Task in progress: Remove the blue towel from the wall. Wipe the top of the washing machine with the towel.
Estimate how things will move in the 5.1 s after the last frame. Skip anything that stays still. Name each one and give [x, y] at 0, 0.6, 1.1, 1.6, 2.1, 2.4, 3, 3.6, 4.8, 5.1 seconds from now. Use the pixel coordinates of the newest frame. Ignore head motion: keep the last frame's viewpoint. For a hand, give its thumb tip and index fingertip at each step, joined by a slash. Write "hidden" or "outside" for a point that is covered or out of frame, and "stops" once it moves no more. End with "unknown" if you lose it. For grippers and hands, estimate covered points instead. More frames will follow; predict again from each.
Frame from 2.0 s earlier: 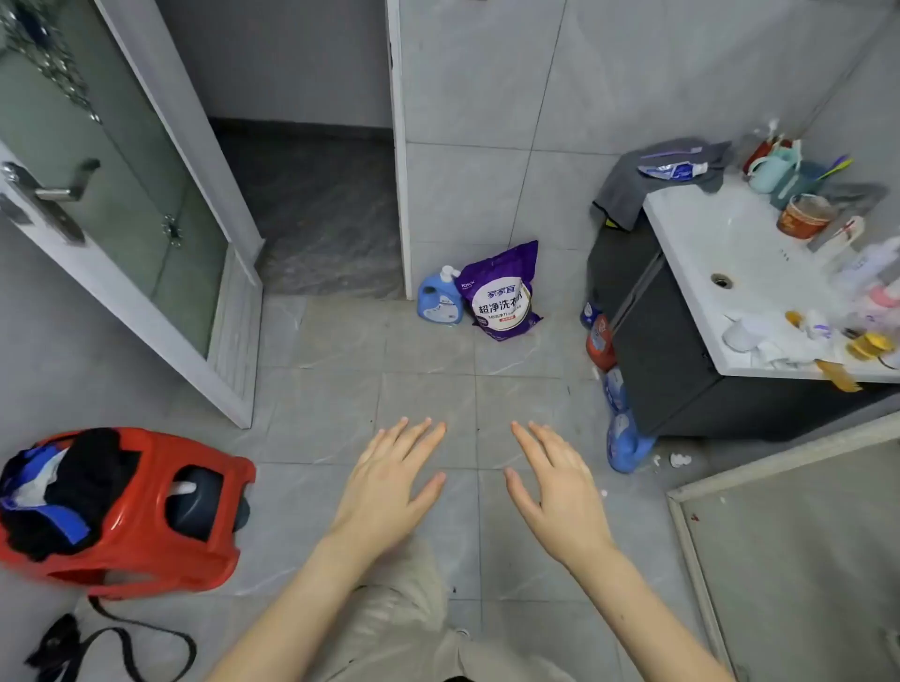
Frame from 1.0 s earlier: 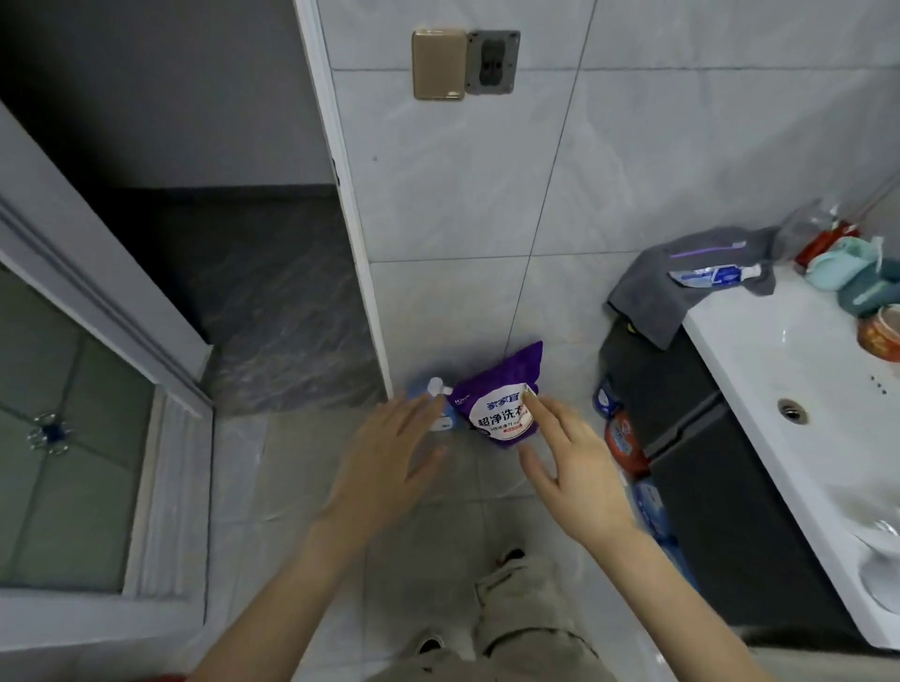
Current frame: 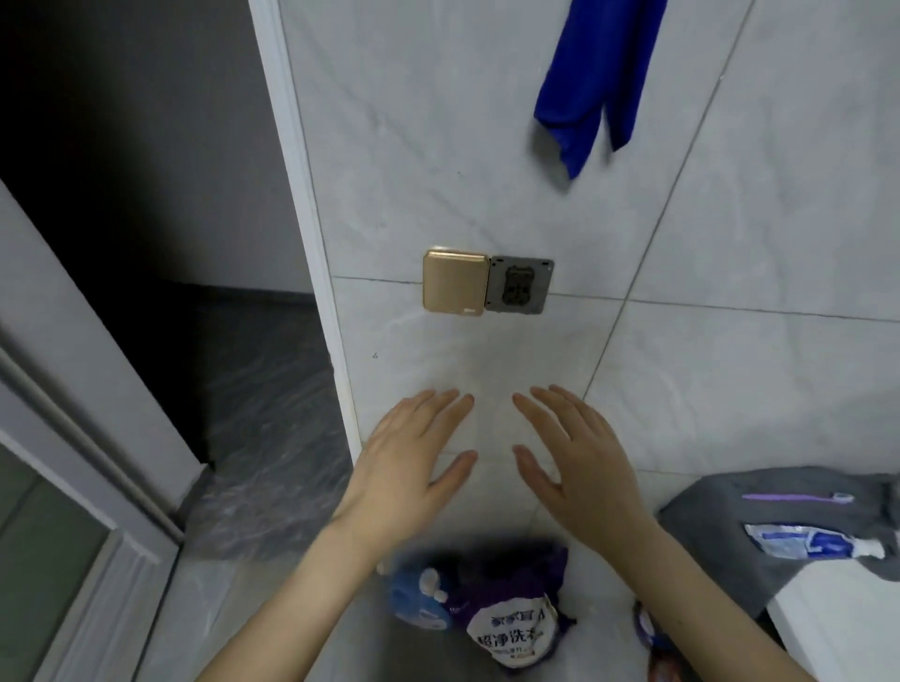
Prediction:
blue towel: [598, 63] [598, 63] [598, 63] outside outside [699, 3] [552, 481] outside hidden hidden
left hand: [472, 449]/[468, 394] outside outside outside outside outside [455, 369]/[467, 334] outside unknown
right hand: [518, 443]/[519, 399] outside outside outside unknown

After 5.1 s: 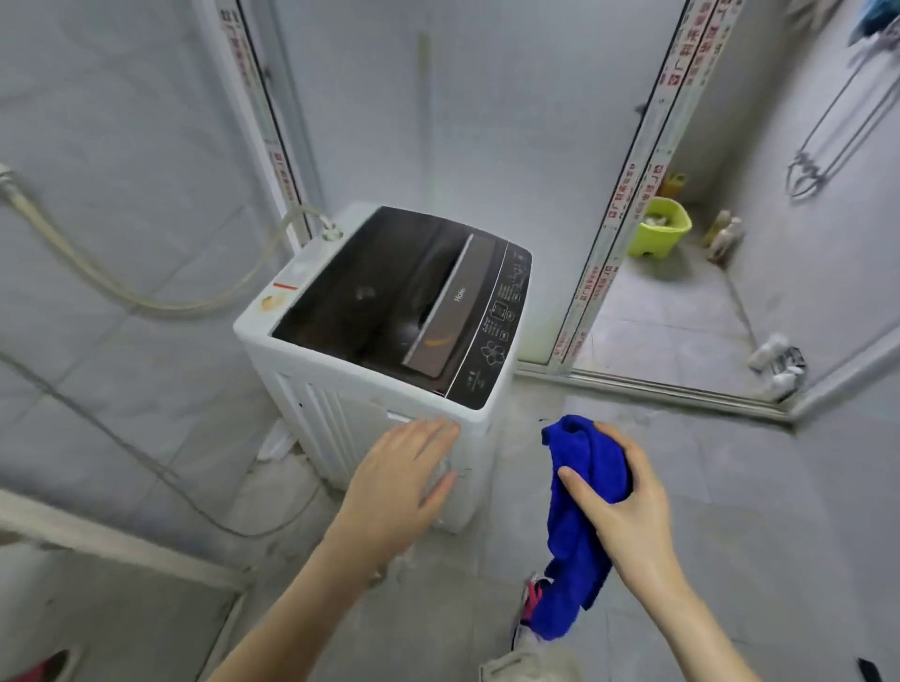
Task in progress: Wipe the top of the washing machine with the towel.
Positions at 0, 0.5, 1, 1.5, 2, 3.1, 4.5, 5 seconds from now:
blue towel: [577, 523] [622, 329] [558, 251] [462, 273] [453, 253] [380, 250] [378, 279] [360, 287]
left hand: [448, 470]/[450, 432] [531, 302]/[518, 281] [487, 263]/[471, 250] [458, 271]/[435, 275] [451, 273]/[426, 277] [448, 289]/[425, 292] stops
right hand: [561, 472]/[587, 429] [616, 290]/[628, 248] [544, 228]/[531, 204] [443, 258]/[421, 240] [394, 216]/[389, 213] [363, 230]/[353, 225] [361, 262]/[348, 256] [345, 266]/[332, 260]

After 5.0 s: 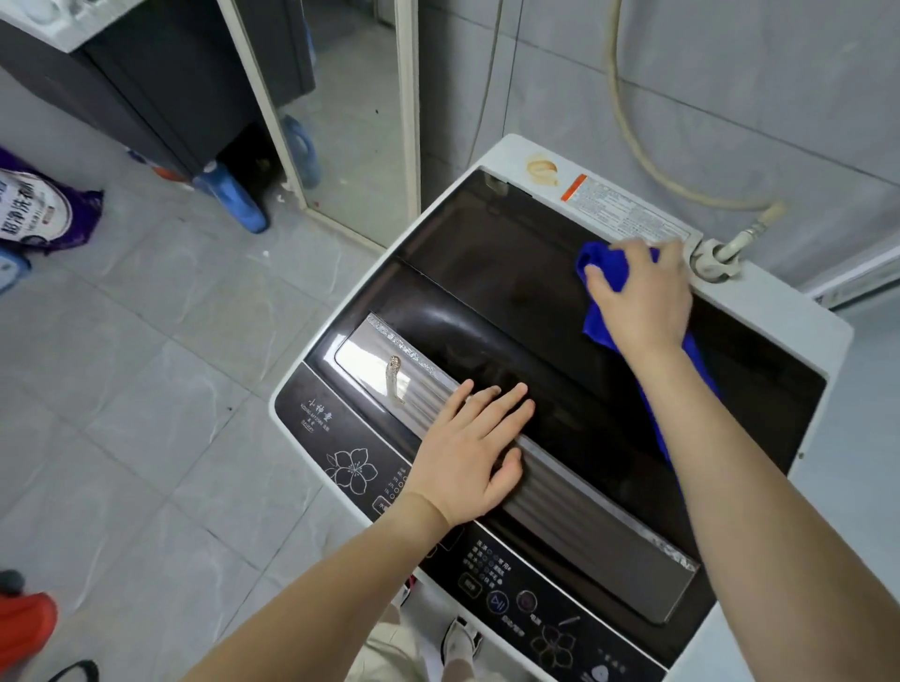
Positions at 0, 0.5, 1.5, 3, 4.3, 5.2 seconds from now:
blue towel: [602, 321] [675, 369] [529, 308] [587, 392] [495, 387] [584, 493]
left hand: [513, 449]/[527, 405] [439, 310]/[446, 259] [402, 269]/[406, 222] [377, 282]/[397, 247] [323, 359]/[326, 317] [313, 434]/[308, 355]
right hand: [594, 267]/[620, 251] [686, 318]/[722, 315] [526, 251]/[551, 239] [469, 352]/[470, 320] [376, 338]/[391, 321] [463, 479]/[476, 455]

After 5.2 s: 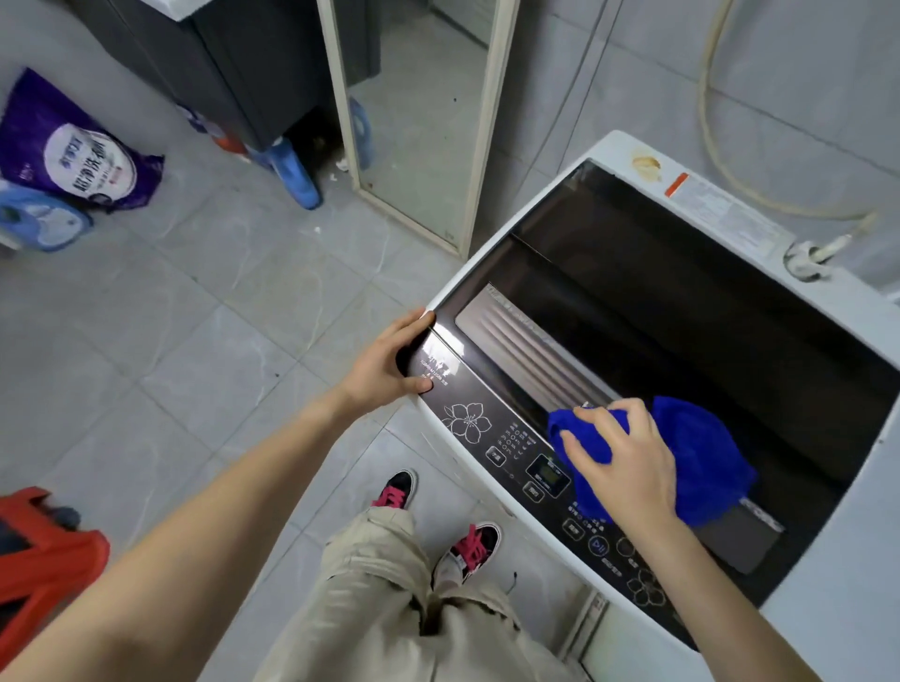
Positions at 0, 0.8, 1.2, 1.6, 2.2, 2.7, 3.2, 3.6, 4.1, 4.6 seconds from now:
blue towel: [689, 453] [551, 418] [544, 422] [512, 437] [489, 422] [487, 422] [460, 432] [568, 504] [685, 594] [633, 594]
left hand: [429, 387]/[426, 317] [410, 387]/[425, 316] [408, 387]/[425, 313] [406, 384]/[425, 316] [396, 370]/[419, 317] [386, 366]/[413, 321] [442, 362]/[463, 312] [497, 392]/[524, 354] [547, 414]/[570, 371] [548, 413]/[573, 371]
right hand: [570, 436]/[581, 417] [470, 325]/[488, 323] [498, 316]/[515, 315] [458, 357]/[492, 329] [440, 341]/[445, 316] [437, 344]/[441, 319] [484, 365]/[489, 338] [621, 432]/[636, 409] [750, 524]/[764, 499] [651, 503]/[654, 469]

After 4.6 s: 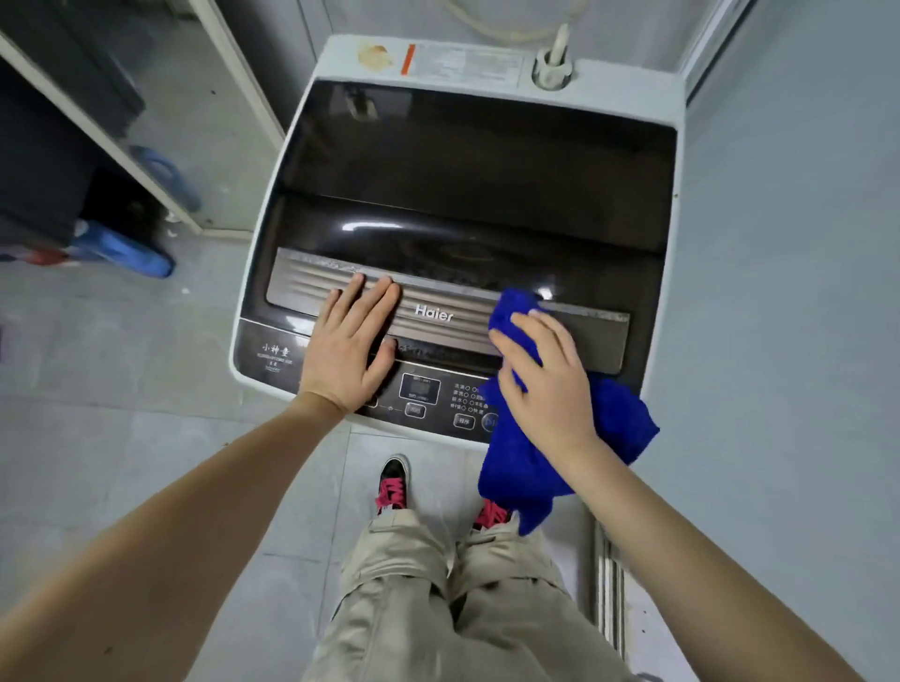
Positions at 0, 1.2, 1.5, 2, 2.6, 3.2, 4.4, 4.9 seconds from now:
blue towel: [532, 443] [372, 382] [367, 317] [427, 226] [467, 214] [503, 221] [437, 170] [426, 157]
left hand: [389, 333]/[393, 283] [265, 300]/[278, 258] [283, 247]/[295, 210] [318, 155]/[319, 119] [305, 156]/[316, 127] [312, 156]/[317, 127] [320, 137]/[331, 103] [316, 137]/[329, 102]
right hand: [512, 359]/[500, 328] [397, 324]/[405, 282] [363, 228]/[359, 190] [411, 163]/[402, 131] [469, 133]/[466, 97] [514, 134]/[521, 100] [416, 84]/[402, 57] [411, 69]/[399, 45]

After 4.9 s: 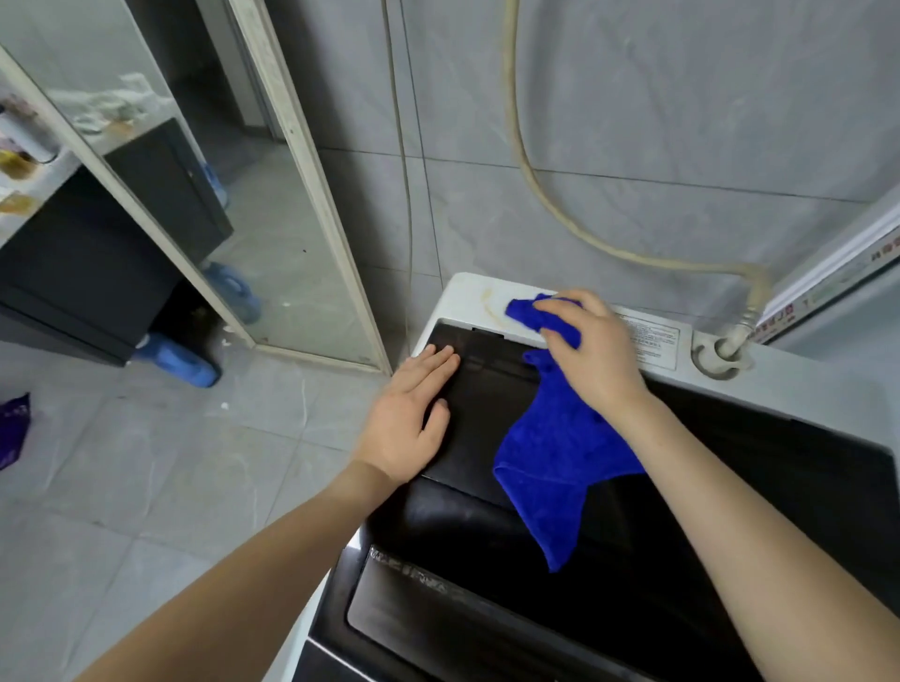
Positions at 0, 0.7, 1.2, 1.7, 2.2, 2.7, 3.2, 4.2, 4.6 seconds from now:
blue towel: [558, 429] [502, 386] [517, 388] [517, 389] [533, 392] [593, 431] [748, 521] [651, 567] [569, 531]
left hand: [436, 399]/[453, 356] [428, 398]/[445, 361] [437, 399]/[445, 362] [457, 404]/[451, 357] [454, 404]/[452, 357] [454, 403]/[454, 359] [473, 408]/[456, 359] [459, 417]/[456, 373] [401, 497]/[411, 449]
right hand: [550, 331]/[539, 305] [476, 293]/[463, 270] [474, 297]/[458, 276] [467, 305]/[446, 282] [488, 299]/[473, 272] [587, 326]/[576, 295] [799, 414]/[802, 378] [645, 474]/[635, 429] [567, 432]/[562, 392]

